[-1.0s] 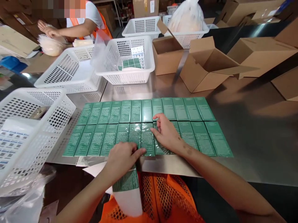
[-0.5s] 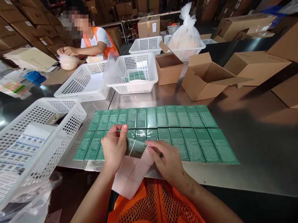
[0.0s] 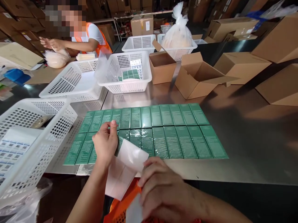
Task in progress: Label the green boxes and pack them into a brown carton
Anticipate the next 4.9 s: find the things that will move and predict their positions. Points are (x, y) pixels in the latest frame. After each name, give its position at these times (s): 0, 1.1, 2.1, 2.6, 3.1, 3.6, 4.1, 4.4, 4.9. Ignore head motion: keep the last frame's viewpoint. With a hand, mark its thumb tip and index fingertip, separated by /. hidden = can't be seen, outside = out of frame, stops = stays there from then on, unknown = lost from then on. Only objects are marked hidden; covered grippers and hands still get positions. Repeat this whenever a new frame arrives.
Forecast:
white backing sheet of green labels: (125, 168) (145, 199) (139, 167) (130, 166) (108, 162) (116, 155) (118, 155) (120, 154) (121, 148)
green label sticker: (134, 209) (160, 143) hidden hidden (161, 146) stops
green label sticker: hidden (151, 176) (143, 141) (132, 163) (148, 118) (147, 118) (146, 119) (147, 119) (135, 117)
left hand: (113, 122)/(115, 128) (157, 151)/(153, 162) (142, 125)/(145, 133) (137, 133)/(136, 129) (142, 121)/(140, 127) (143, 122)/(140, 129) (142, 124)/(140, 130) (142, 123)/(141, 129) (123, 103)/(124, 110)
right hand: (146, 212)/(146, 215) (162, 135)/(162, 136) (156, 139)/(150, 135) (141, 169)/(137, 176) (150, 107)/(152, 107) (147, 110)/(147, 110) (147, 112)/(147, 112) (146, 112)/(147, 111) (143, 122)/(144, 111)

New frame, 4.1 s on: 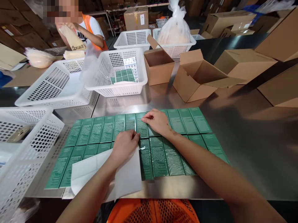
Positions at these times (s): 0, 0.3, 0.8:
green label sticker: (142, 128) (142, 127) (127, 130)
left hand: (137, 133)/(135, 141) (137, 133)/(136, 140) (112, 116)/(115, 122)
right hand: (142, 119)/(143, 119) (142, 119)/(142, 117) (137, 139)/(139, 121)

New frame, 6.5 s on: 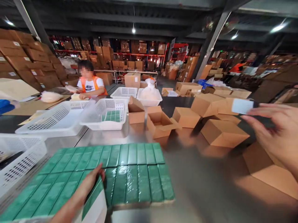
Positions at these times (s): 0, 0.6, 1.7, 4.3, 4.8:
green label sticker: (242, 107) (113, 179) (131, 184) stops
right hand: (244, 119)/(242, 114) (110, 168)/(115, 166) (132, 173)/(134, 175) unknown

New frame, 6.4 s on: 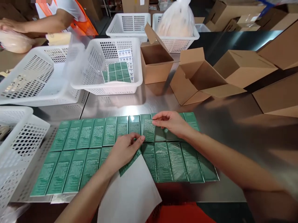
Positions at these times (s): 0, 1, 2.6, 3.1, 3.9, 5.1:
white backing sheet of green labels: (130, 191) (140, 183) (133, 172) (154, 187) (152, 185) (169, 211)
green label sticker: (129, 162) (137, 156) (186, 210) (161, 128) (158, 129) hidden
left hand: (143, 135)/(141, 144) (142, 135)/(140, 144) (136, 125)/(132, 125) (158, 137)/(156, 146) (156, 136)/(152, 144) (144, 208)/(106, 153)
right hand: (151, 122)/(152, 120) (148, 121)/(148, 122) (195, 192)/(200, 195) (162, 120)/(164, 121) (161, 118)/(163, 116) outside

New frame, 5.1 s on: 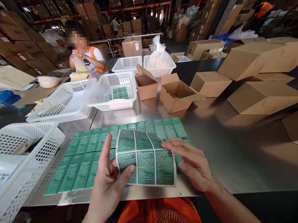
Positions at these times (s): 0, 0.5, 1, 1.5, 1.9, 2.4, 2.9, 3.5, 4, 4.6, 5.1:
white backing sheet of green labels: (146, 159) (154, 170) (127, 197) (160, 214) (166, 218) (166, 221) (150, 202) (152, 187) (151, 184) (157, 175) (160, 175)
green label sticker: (164, 167) (173, 169) (211, 182) (169, 158) (168, 159) (167, 159) (181, 160) stops
green label sticker: (146, 167) (156, 170) (113, 197) (161, 216) (166, 216) (167, 215) (146, 190) (160, 164) (172, 133) (161, 131) (161, 132)
green label sticker: (128, 167) (139, 170) (115, 168) (165, 187) (169, 189) (171, 189) (148, 167) (148, 149) (157, 154) hidden hidden
left hand: (133, 164)/(111, 136) (135, 162)/(131, 165) (126, 156)/(124, 163) (167, 167)/(163, 178) (164, 168)/(163, 179) (166, 168)/(164, 179) (150, 150)/(150, 159) (142, 140)/(142, 144) (161, 137)/(160, 141) (161, 136)/(160, 144) (159, 137)/(159, 144)
right hand: (176, 160)/(166, 149) (181, 156)/(175, 148) (231, 179)/(220, 177) (171, 149)/(171, 149) (169, 150)/(166, 135) (169, 150)/(167, 138) (168, 145)/(166, 138) (174, 169)/(169, 173) (173, 124)/(173, 124) (161, 123)/(162, 125) (161, 124)/(162, 126)

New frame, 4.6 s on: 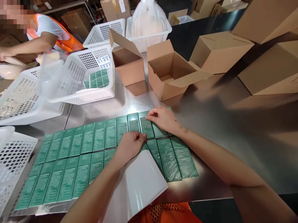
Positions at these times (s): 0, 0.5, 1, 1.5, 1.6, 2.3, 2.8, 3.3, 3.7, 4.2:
white backing sheet of green labels: (135, 187) (139, 185) (132, 191) (123, 199) (124, 201) (112, 188) (139, 186) (140, 178) (140, 176) (138, 181)
green label sticker: hidden hidden hidden (129, 152) (130, 157) (163, 167) (161, 126) stops
left hand: (144, 135)/(144, 143) (144, 135)/(143, 144) (145, 137)/(138, 147) (123, 140)/(121, 132) (126, 141)/(125, 132) (129, 135)/(131, 130) (156, 133)/(156, 141) (154, 131)/(152, 139) (155, 132)/(153, 139) (152, 130)/(150, 136)
right hand: (146, 117)/(148, 118) (146, 118)/(148, 119) (144, 118)/(149, 107) (135, 151)/(138, 144) (137, 152)/(138, 150) (173, 163)/(179, 160) (158, 118)/(162, 117) (157, 117)/(160, 116) (156, 117)/(160, 117) (161, 111)/(164, 105)

